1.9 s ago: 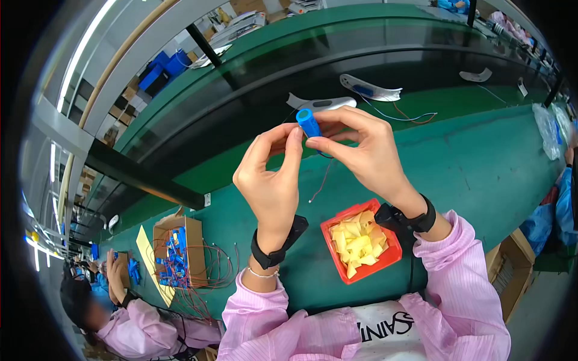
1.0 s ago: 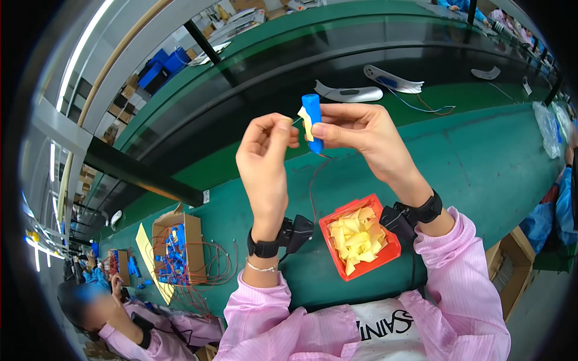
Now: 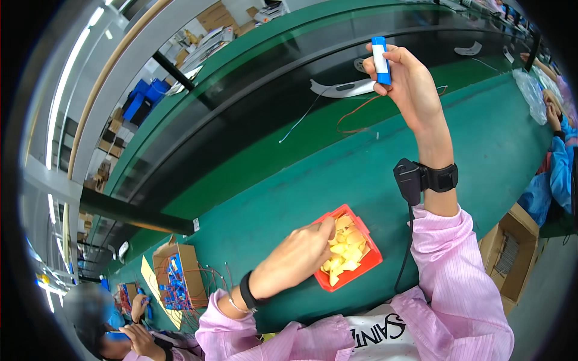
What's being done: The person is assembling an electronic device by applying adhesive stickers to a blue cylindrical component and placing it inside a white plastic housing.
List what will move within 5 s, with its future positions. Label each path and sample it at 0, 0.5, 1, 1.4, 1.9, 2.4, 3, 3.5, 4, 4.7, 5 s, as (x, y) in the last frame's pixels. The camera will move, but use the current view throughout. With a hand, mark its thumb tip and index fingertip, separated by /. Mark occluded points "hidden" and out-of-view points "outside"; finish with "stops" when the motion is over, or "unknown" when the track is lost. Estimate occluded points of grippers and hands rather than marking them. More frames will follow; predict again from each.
blue cylindrical battery with wires: (381, 60) (422, 60) (380, 70) (323, 115) (294, 125) (269, 147) (262, 148) (265, 155) (284, 149) hidden hidden
white plastic housing: (342, 88) (355, 86) (295, 83) (217, 139) (237, 139) (256, 141) (262, 142) (270, 143) (293, 135) (221, 149) (221, 149)
left hand: (327, 245)/(325, 239) (368, 94)/(357, 74) (290, 86)/(296, 92) (188, 145)/(225, 117) (210, 147)/(250, 128) (231, 148)/(265, 128) (241, 155)/(266, 127) (226, 155)/(274, 135) (298, 156)/(288, 135) (258, 154)/(261, 145) (218, 245)/(207, 247)
right hand: (388, 50)/(368, 51) (432, 53)/(413, 51) (383, 59)/(366, 71) (325, 94)/(311, 111) (288, 120)/(277, 111) (273, 157)/(274, 122) (273, 159)/(270, 139) (284, 132)/(295, 73) (278, 126)/(284, 102) (348, 66)/(332, 52) (340, 71)/(323, 66)

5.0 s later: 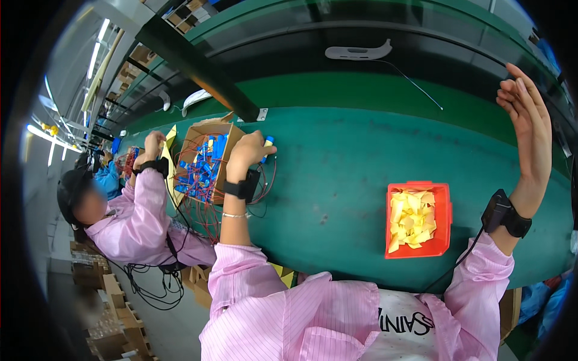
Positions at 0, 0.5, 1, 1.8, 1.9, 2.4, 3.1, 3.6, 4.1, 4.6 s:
blue cylindrical battery with wires: (266, 148) (461, 74) (476, 81) (480, 81) (477, 81) (472, 82) (511, 75) (546, 82) hidden (500, 71)
white plastic housing: (195, 99) (195, 99) (195, 99) (195, 99) (195, 99) (195, 99) (195, 99) (195, 99) (305, 80) (473, 25)
yellow sticker backing paper: (268, 143) (457, 68) hidden hidden hidden (466, 77) (447, 84) hidden hidden hidden
left hand: (272, 148)/(257, 144) (451, 78)/(441, 55) (441, 75)/(441, 67) (443, 76)/(439, 70) (441, 76)/(438, 71) (433, 71)/(433, 72) (436, 81)/(431, 81) (402, 118)/(394, 116) (296, 85)/(291, 81) (417, 24)/(433, 26)
right hand: (522, 86)/(505, 67) (451, 97)/(449, 53) (453, 99)/(445, 70) (452, 103)/(451, 69) (452, 103)/(450, 70) (456, 98)/(447, 72) (518, 100)/(496, 74) (550, 105)/(540, 82) (556, 107)/(547, 81) (483, 96)/(480, 70)

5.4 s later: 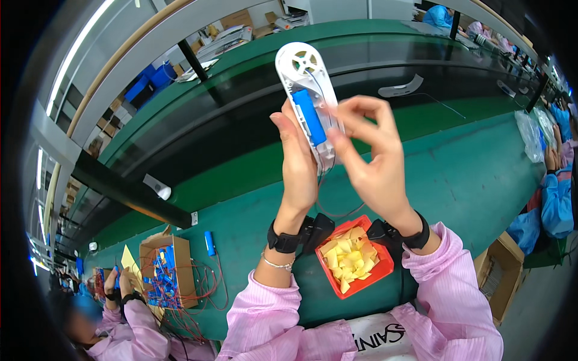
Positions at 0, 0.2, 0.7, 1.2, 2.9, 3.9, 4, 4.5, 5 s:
blue cylindrical battery with wires: (309, 117) (340, 125) (263, 122) hidden hidden hidden hidden hidden hidden
white plastic housing: (309, 104) (353, 116) (276, 134) (273, 119) (321, 100) (414, 106) stops
blue cylindrical battery with wires: (210, 243) (210, 243) (210, 243) (210, 243) (437, 94) (327, 127) (327, 128) (282, 139) (296, 144)
left hand: (266, 116)/(306, 87) (334, 119)/(346, 116) (263, 117)/(271, 114) (252, 163)/(248, 162) (314, 109)/(308, 105) (312, 129)/(309, 125) (312, 130)/(311, 125) (293, 134)/(289, 131) (307, 124)/(310, 125)
right hand: (328, 142)/(330, 99) (349, 113)/(348, 79) (374, 106)/(383, 66) (408, 96)/(388, 75) (440, 99)/(438, 73) (335, 141)/(329, 112) (334, 143)/(329, 113) (320, 148)/(316, 116) (336, 140)/(330, 112)

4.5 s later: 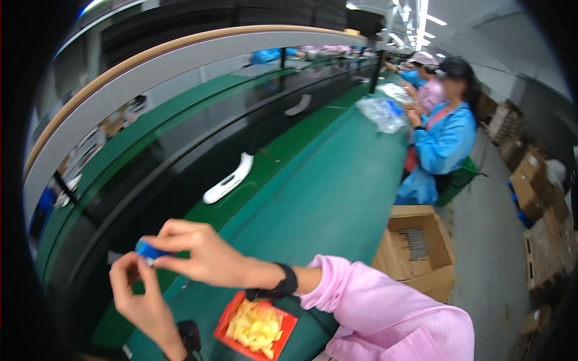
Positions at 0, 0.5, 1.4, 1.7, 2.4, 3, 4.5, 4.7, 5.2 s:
blue cylindrical battery with wires: (150, 252) (165, 246) (163, 263) (169, 266) (163, 250) (184, 205) (154, 230) (149, 248) (152, 254)
white plastic housing: (117, 258) (117, 258) (117, 258) (117, 258) (117, 258) (117, 258) (145, 234) (137, 252) (138, 263)
yellow sticker backing paper: hidden hidden hidden hidden (161, 250) (170, 267) hidden hidden hidden
left hand: (140, 260)/(137, 258) (149, 243)/(154, 241) (152, 250)/(158, 246) (156, 253)/(158, 252) (152, 251)/(161, 248) (157, 256)/(163, 256) (120, 221)/(150, 204) (112, 239)/(140, 214) (119, 254)/(148, 222)
right hand: (161, 266)/(146, 240) (173, 250)/(160, 226) (175, 250)/(165, 238) (178, 252)/(168, 236) (172, 246)/(164, 236) (186, 209)/(184, 206) (163, 245)/(158, 230) (161, 261)/(155, 242) (164, 267)/(161, 251)

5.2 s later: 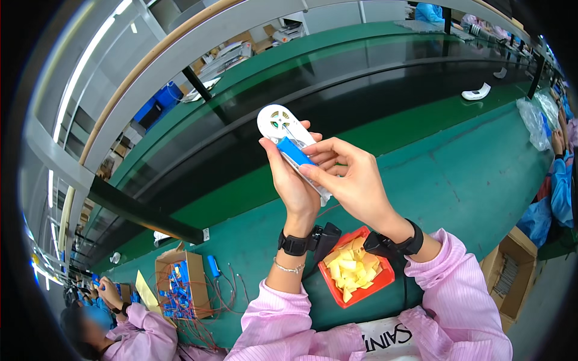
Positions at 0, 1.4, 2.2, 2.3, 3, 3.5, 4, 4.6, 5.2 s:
blue cylindrical battery with wires: (296, 154) (290, 162) (344, 140) (340, 140) (365, 132) (382, 127) stops
white plastic housing: (293, 152) (287, 153) (351, 138) (347, 138) (257, 163) (379, 136) stops
blue cylindrical battery with wires: (213, 265) (213, 265) (213, 265) (213, 265) (213, 265) (215, 260) (302, 168) (299, 183) (356, 185)
yellow sticker backing paper: hidden hidden hidden hidden hidden hidden (307, 156) (300, 159) (294, 161)
left hand: (257, 144)/(303, 124) (247, 154)/(291, 130) (341, 142)/(340, 128) (345, 148)/(336, 129) (284, 158)/(287, 159) (222, 255)/(210, 252) (306, 172)/(298, 161) (298, 172)/(296, 166) (281, 165)/(288, 158)
right hand: (305, 170)/(308, 154) (304, 177)/(306, 164) (340, 124)/(340, 104) (340, 124)/(344, 101) (394, 90)/(376, 76) (357, 120)/(342, 122) (313, 165)/(301, 150) (310, 181)/(309, 161) (306, 167)/(292, 154)

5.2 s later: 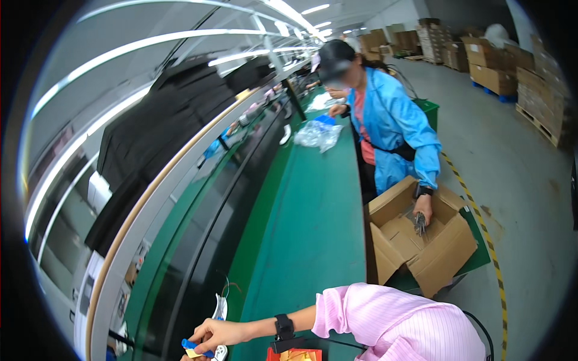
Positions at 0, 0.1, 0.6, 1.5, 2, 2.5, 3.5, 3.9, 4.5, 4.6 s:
blue cylindrical battery with wires: (195, 347) (202, 344) (200, 348) (186, 290) (176, 333) (175, 333) (178, 331) hidden hidden hidden
white plastic housing: (220, 353) (220, 353) (220, 353) (214, 322) (170, 332) (167, 332) (169, 331) (193, 359) (192, 345) (192, 345)
yellow sticker backing paper: (192, 353) (196, 347) outside hidden hidden hidden hidden hidden hidden hidden
left hand: (189, 359)/(191, 353) (192, 354)/(193, 348) outside (220, 329)/(216, 328) (176, 343)/(184, 320) (187, 343)/(188, 318) (186, 331)/(185, 327) (195, 345)/(201, 345) outside outside
right hand: (198, 352)/(189, 350) (200, 348)/(191, 345) (211, 344)/(200, 340) (200, 290)/(195, 285) (199, 334)/(192, 324) (198, 332)/(192, 325) (180, 312)/(171, 296) (183, 269)/(175, 263) (230, 262)/(216, 250) (230, 271)/(214, 259)

